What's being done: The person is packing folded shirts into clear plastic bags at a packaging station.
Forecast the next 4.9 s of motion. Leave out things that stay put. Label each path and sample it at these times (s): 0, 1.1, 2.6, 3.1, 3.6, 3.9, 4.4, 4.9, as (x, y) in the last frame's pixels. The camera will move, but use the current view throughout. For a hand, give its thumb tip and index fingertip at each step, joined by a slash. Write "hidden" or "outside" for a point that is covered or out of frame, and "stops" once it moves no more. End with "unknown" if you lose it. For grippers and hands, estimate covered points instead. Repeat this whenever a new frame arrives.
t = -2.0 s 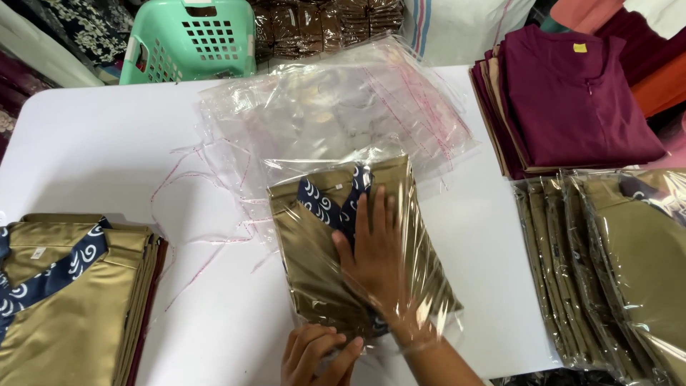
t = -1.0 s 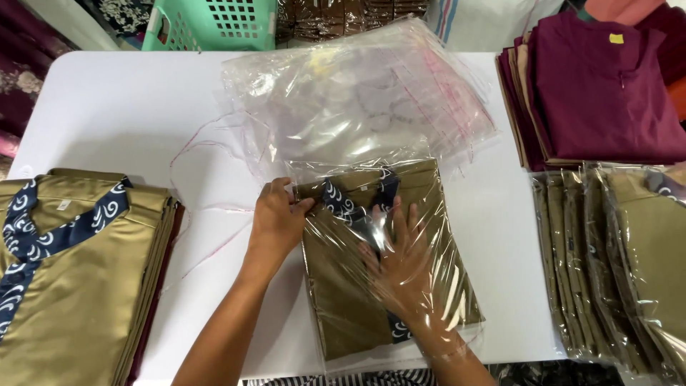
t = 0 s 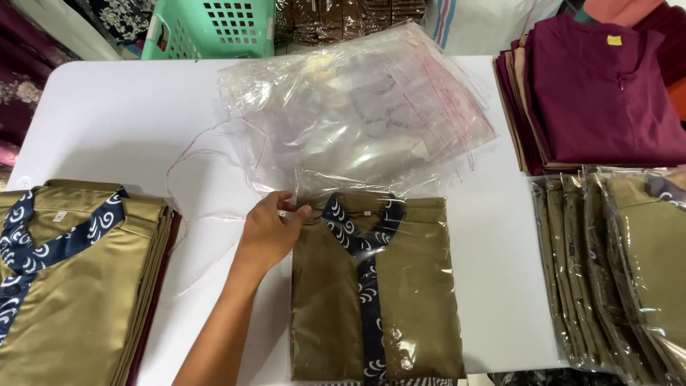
folded olive shirt with navy patterned collar: (373, 287) (372, 288) (383, 264) (387, 234) (383, 276) stops
clear plastic bag: (373, 283) (372, 288) (383, 270) (386, 248) (382, 283) stops
left hand: (307, 207)/(291, 196) (314, 204)/(297, 191) (305, 269)/(306, 255) (307, 265)/(306, 253) (319, 279)/(311, 243) (361, 299)/(350, 248) (380, 271)/(371, 222) (294, 281)/(325, 265)

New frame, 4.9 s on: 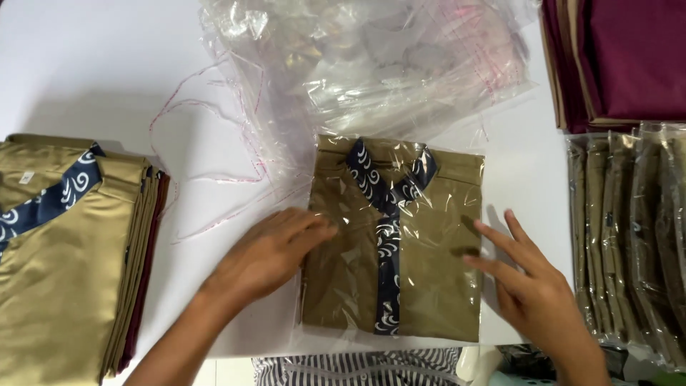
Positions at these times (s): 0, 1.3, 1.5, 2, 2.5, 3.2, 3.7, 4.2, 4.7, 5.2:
folded olive shirt with navy patterned collar: (393, 238) (426, 212) (446, 217) (374, 234) (375, 234) (385, 230) (392, 196) (386, 198) (384, 195) (386, 202)
clear plastic bag: (393, 244) (426, 219) (446, 224) (367, 243) (370, 241) (381, 234) (391, 191) (382, 192) (381, 188) (386, 193)
left hand: (299, 244)/(332, 227) (522, 260)/(522, 233) (476, 246)/(472, 215) (290, 199)/(291, 172) (397, 214)/(379, 161) (324, 203)/(301, 198) (399, 123)/(416, 116) (384, 136)/(389, 122) (291, 161)/(269, 140) (334, 109)/(305, 72)
right hand: (494, 272)/(464, 259) (505, 171)/(509, 142) (498, 171)/(460, 163) (455, 199)/(483, 178) (393, 189)/(392, 151) (399, 159)/(419, 142) (458, 220)/(468, 195) (448, 121)/(458, 97) (423, 102)/(429, 101) (465, 100)/(466, 96)

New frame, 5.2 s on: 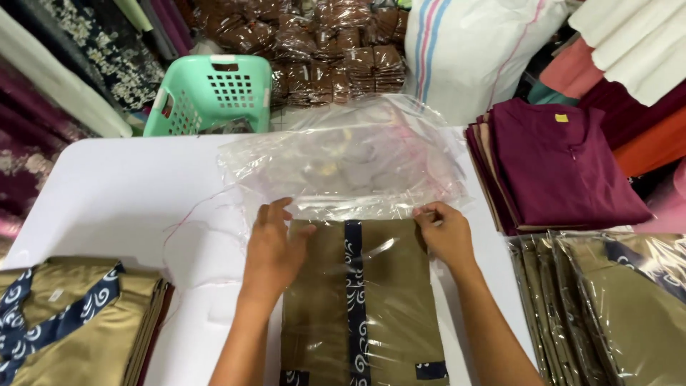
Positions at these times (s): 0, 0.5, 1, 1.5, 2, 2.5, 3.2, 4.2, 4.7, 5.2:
thin pink adhesive backing strip: hidden hidden hidden hidden hidden (431, 201) (411, 198) (368, 199) (344, 203) (321, 206)
left hand: (313, 229)/(291, 203) (418, 203)/(416, 203) (416, 199)/(418, 198) (426, 203)/(420, 203) (423, 201)/(418, 200) (422, 198)/(416, 203) (395, 182)/(395, 179) (360, 189)/(362, 186) (337, 194)/(337, 193) (318, 199)/(321, 196)
right hand: (418, 215)/(419, 211) (427, 200)/(422, 199) (427, 203)/(423, 201) (428, 204)/(422, 204) (431, 202)/(425, 200) (430, 204)/(425, 203) stops

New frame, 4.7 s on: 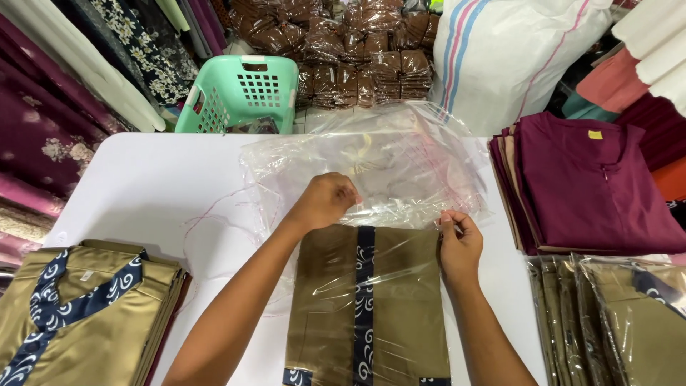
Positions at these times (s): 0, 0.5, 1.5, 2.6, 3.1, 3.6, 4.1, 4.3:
thin pink adhesive backing strip: (359, 208) (337, 209) (229, 195) (218, 216) (216, 206) stops
left hand: (353, 199)/(354, 197) (334, 202)/(337, 199) (219, 219)/(196, 179) (241, 222)/(247, 208) (315, 209)/(299, 201) (313, 213)/(314, 212) (313, 200)/(316, 212) (316, 217)/(314, 213)
right hand: (444, 216)/(441, 214) (444, 217)/(441, 214) (447, 217)/(445, 215) (447, 217)/(446, 215) (438, 220)/(443, 214) (446, 225)/(446, 222) (458, 211)/(444, 225) (446, 230)/(444, 222)

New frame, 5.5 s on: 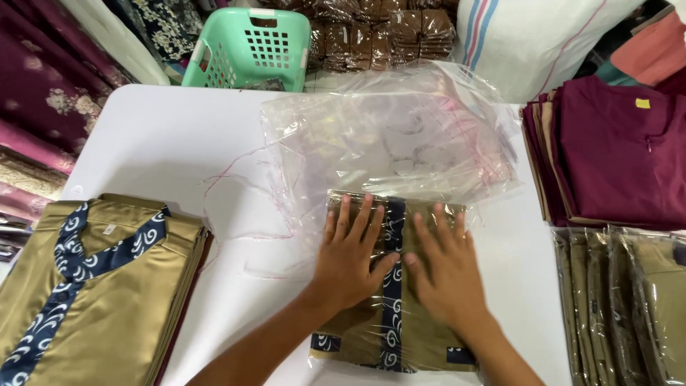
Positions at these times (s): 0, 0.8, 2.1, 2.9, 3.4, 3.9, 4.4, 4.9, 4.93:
folded olive shirt with navy patterned collar: (394, 281) (396, 283) (394, 254) (394, 254) (395, 265) (534, 304) outside outside outside
clear plastic bag: (394, 281) (396, 283) (394, 254) (394, 254) (395, 265) (534, 304) outside outside outside
left hand: (396, 254)/(381, 206) (371, 252)/(354, 210) (272, 259)/(282, 232) (398, 262)/(388, 222) (344, 241)/(330, 225) (452, 286)/(436, 246) outside outside/(673, 263) outside
right hand: (412, 254)/(420, 213) (433, 261)/(446, 231) (485, 282)/(465, 252) (401, 261)/(403, 226) (444, 266)/(462, 252) (634, 337)/(643, 311) outside outside outside

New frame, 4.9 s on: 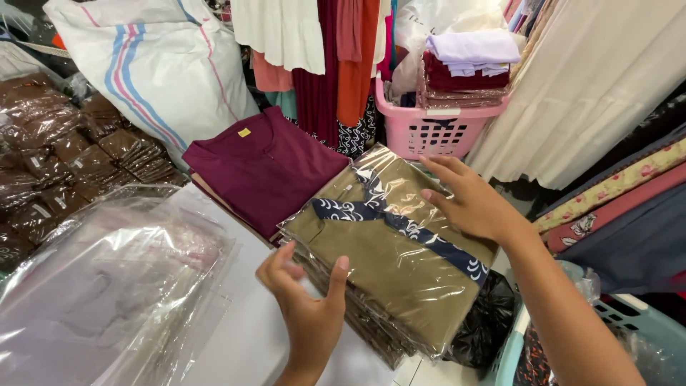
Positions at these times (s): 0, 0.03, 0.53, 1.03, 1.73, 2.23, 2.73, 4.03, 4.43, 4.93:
clear plastic bag: (113, 295) (113, 295) (113, 295) (113, 295) (128, 314) (124, 314) (152, 291) (156, 332) (156, 335) (154, 352)
left hand: (347, 263)/(299, 243) (350, 258)/(309, 234) (401, 259)/(386, 214) (219, 336)/(202, 306) outside outside outside outside outside outside
right hand: (422, 193)/(418, 158) (420, 195)/(413, 161) (409, 214)/(392, 186) (433, 286)/(407, 249) (98, 378)/(86, 373) outside (126, 271)/(81, 294) outside outside (128, 364)/(110, 368)

